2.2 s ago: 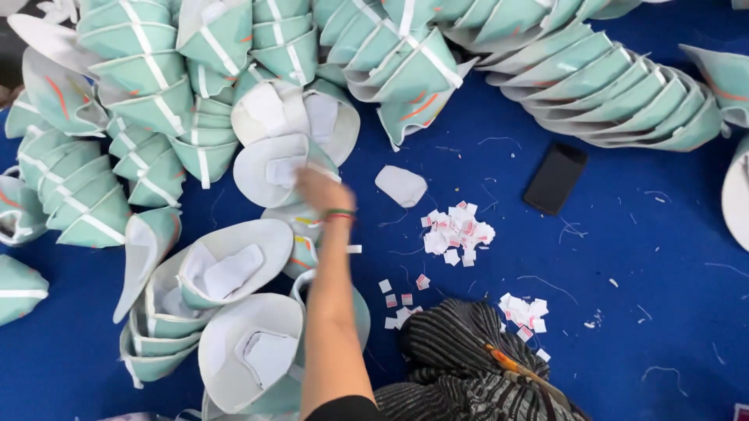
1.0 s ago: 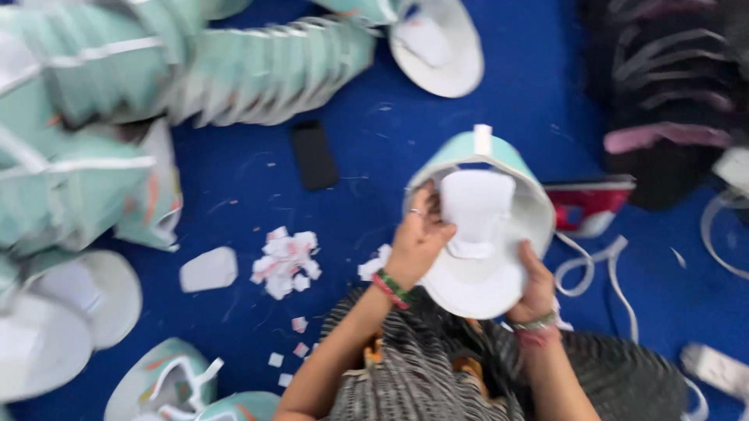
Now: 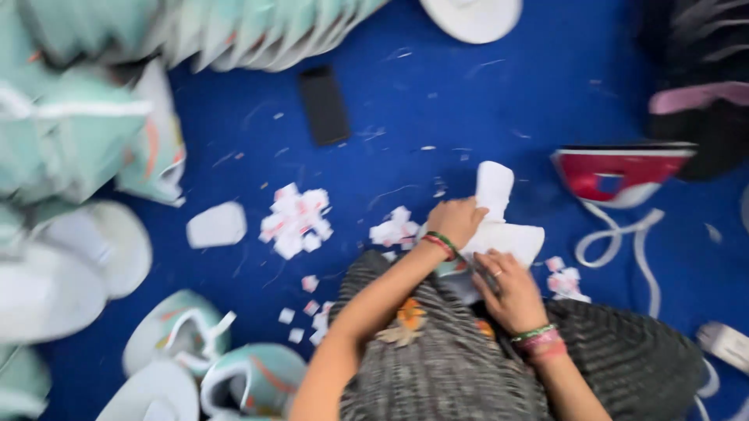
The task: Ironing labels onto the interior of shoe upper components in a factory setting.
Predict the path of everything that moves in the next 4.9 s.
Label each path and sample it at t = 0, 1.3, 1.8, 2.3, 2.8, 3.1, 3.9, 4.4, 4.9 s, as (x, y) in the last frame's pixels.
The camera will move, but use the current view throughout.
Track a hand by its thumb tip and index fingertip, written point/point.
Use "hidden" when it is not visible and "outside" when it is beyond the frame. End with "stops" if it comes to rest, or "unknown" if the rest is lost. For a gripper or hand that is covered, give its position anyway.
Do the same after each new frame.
red and white electric iron: (618, 173) (618, 173) (618, 173) (618, 173) (618, 173) (618, 173) (618, 173) (622, 153) (553, 183)
mint and white shoe upper: (491, 240) (475, 238) (479, 250) (480, 249) (464, 251) (469, 247) (474, 248) (481, 247) (480, 243)
small white and red label: hidden hidden (402, 213) (412, 194) (473, 173) (502, 196) (501, 194) (506, 192) hidden
left hand: (483, 207)/(473, 207) (415, 250)/(410, 247) (413, 243)/(409, 237) (411, 200)/(407, 193) (467, 173)/(466, 169) (498, 189)/(498, 188) (475, 221)/(499, 193) (476, 214)/(502, 195) (491, 220)/(507, 197)
right hand: (483, 277)/(482, 256) (471, 248)/(460, 231) (468, 266)/(463, 245) (457, 266)/(462, 245) (469, 254)/(504, 219) (468, 253)/(512, 204) (475, 252)/(505, 195) (606, 176)/(637, 172) (513, 188)/(544, 183)

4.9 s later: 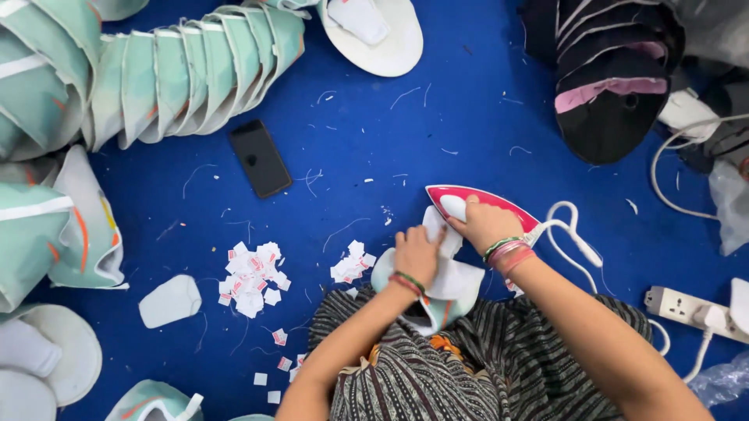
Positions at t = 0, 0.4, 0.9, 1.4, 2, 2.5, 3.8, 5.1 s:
red and white electric iron: (480, 210) (472, 197) (474, 221) (462, 220) (447, 195) (516, 182) (536, 207) (536, 207)
mint and white shoe upper: (152, 401) (152, 401) (152, 401) (152, 401) (152, 401) hidden (145, 307) (494, 286)
left hand: (436, 252)/(445, 227) (459, 310)/(452, 262) (460, 313)/(453, 262) (459, 313)/(452, 263) (454, 316)/(445, 258) (446, 255)/(439, 219) (183, 339)/(146, 295) (480, 254)/(463, 248)
right hand: (448, 219)/(475, 208) (443, 212)/(468, 202) (446, 231)/(468, 217) (438, 219)/(463, 203) (436, 190)/(462, 179) (512, 200)/(526, 201) (463, 279)/(484, 232) (555, 238)/(552, 228)

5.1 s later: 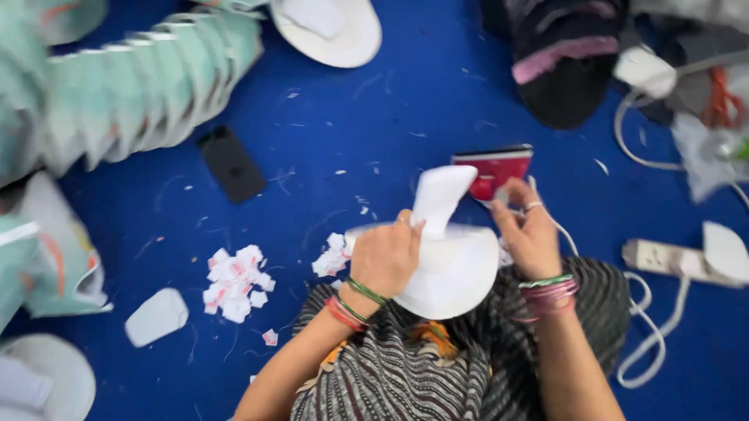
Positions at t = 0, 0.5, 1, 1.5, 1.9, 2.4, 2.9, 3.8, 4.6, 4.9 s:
red and white electric iron: (494, 173) (494, 173) (494, 173) (494, 173) (494, 173) (494, 173) (494, 173) (494, 173) (462, 187) (464, 195)
mint and white shoe upper: (442, 257) (423, 257) (409, 255) (410, 257) (406, 265) (413, 273) (411, 265) stops
small white and red label: hidden hidden hidden hidden (356, 234) (424, 208) (422, 207) (427, 212) hidden hidden
left hand: (423, 228)/(410, 224) (400, 229)/(388, 220) (216, 370)/(214, 361) (265, 358)/(255, 361) (352, 233)/(353, 229) (423, 206)/(424, 205) (423, 205)/(422, 206) (409, 236)/(423, 209) (408, 230)/(424, 202) (437, 266)/(441, 235)
right hand: (494, 206)/(494, 197) (408, 307)/(409, 276) (405, 284)/(391, 259) (402, 292)/(395, 265) (415, 264)/(417, 244) (410, 272)/(434, 220) (410, 269)/(436, 214) (415, 270)/(430, 209) (436, 200)/(463, 182) (429, 196)/(452, 183)

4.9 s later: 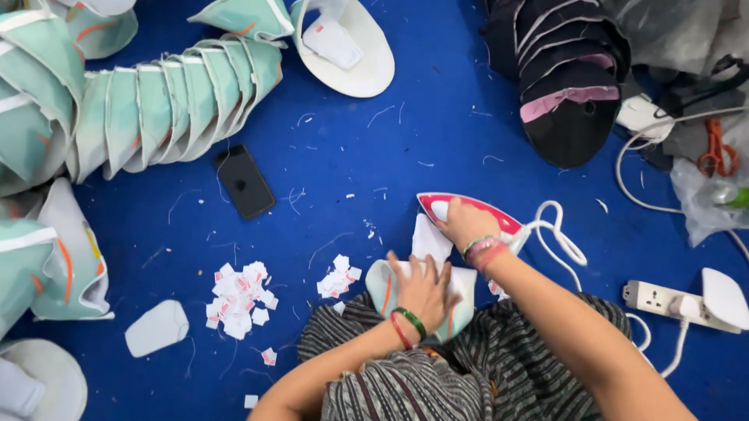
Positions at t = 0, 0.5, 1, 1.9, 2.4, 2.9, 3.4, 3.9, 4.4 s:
red and white electric iron: (470, 219) (461, 224) (464, 199) (515, 231) (526, 232) stops
mint and white shoe upper: outside outside outside outside outside outside (431, 264) (457, 313) (439, 304)
left hand: (442, 289)/(446, 258) (454, 307)/(445, 264) (451, 305)/(442, 264) (406, 39)/outside outside outside (374, 289)/(386, 242) (458, 318)/(454, 290) (363, 291)/(362, 287)
right hand: (436, 220)/(458, 208) (430, 224)/(454, 213) (427, 212)/(450, 197) (501, 240)/(522, 243) unknown

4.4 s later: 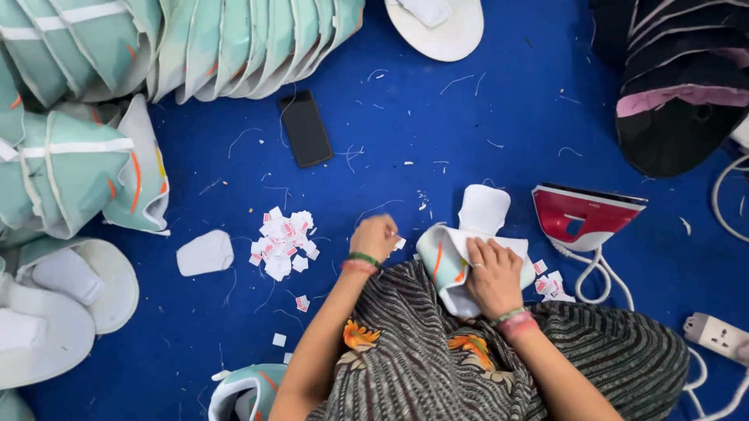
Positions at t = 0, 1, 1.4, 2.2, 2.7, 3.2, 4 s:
red and white electric iron: (585, 216) (585, 216) (585, 216) (585, 216) (575, 172) (530, 201) (527, 204)
mint and white shoe upper: (474, 257) (458, 251) (469, 246) (465, 255) (469, 261) (462, 253) (459, 262)
small white and red label: hidden (426, 204) (484, 209) (481, 217) (483, 217) hidden hidden
left hand: (398, 232)/(397, 228) (422, 204)/(424, 201) (481, 204)/(483, 205) (460, 238)/(479, 216) (457, 237)/(483, 214) (488, 285)/(478, 246) (483, 297)/(482, 246)
right hand: (468, 277)/(469, 240) (467, 251)/(474, 238) (467, 252)/(486, 230) (481, 247)/(499, 223) (551, 195)/(569, 182) (488, 201)/(513, 196) (490, 213)/(512, 203)

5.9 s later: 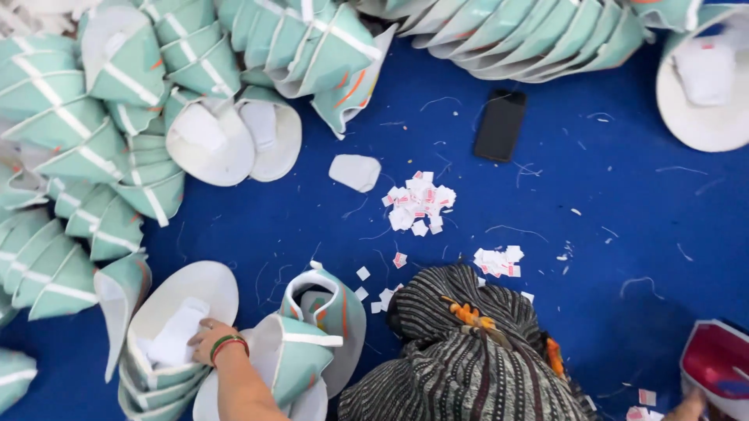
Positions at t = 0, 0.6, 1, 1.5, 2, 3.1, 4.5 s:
mint and white shoe upper: (181, 322) (550, 201) (646, 304) (640, 349) (576, 329) (576, 329) (570, 337)
small white and red label: hidden hidden hidden hidden hidden (405, 264) (625, 300)
left hand: (238, 327)/(198, 322) (473, 230)/(502, 219) (617, 289)/(645, 250) (649, 336)/(634, 327) (525, 246)/(530, 242) (408, 259)/(407, 258) (580, 319)/(622, 297)

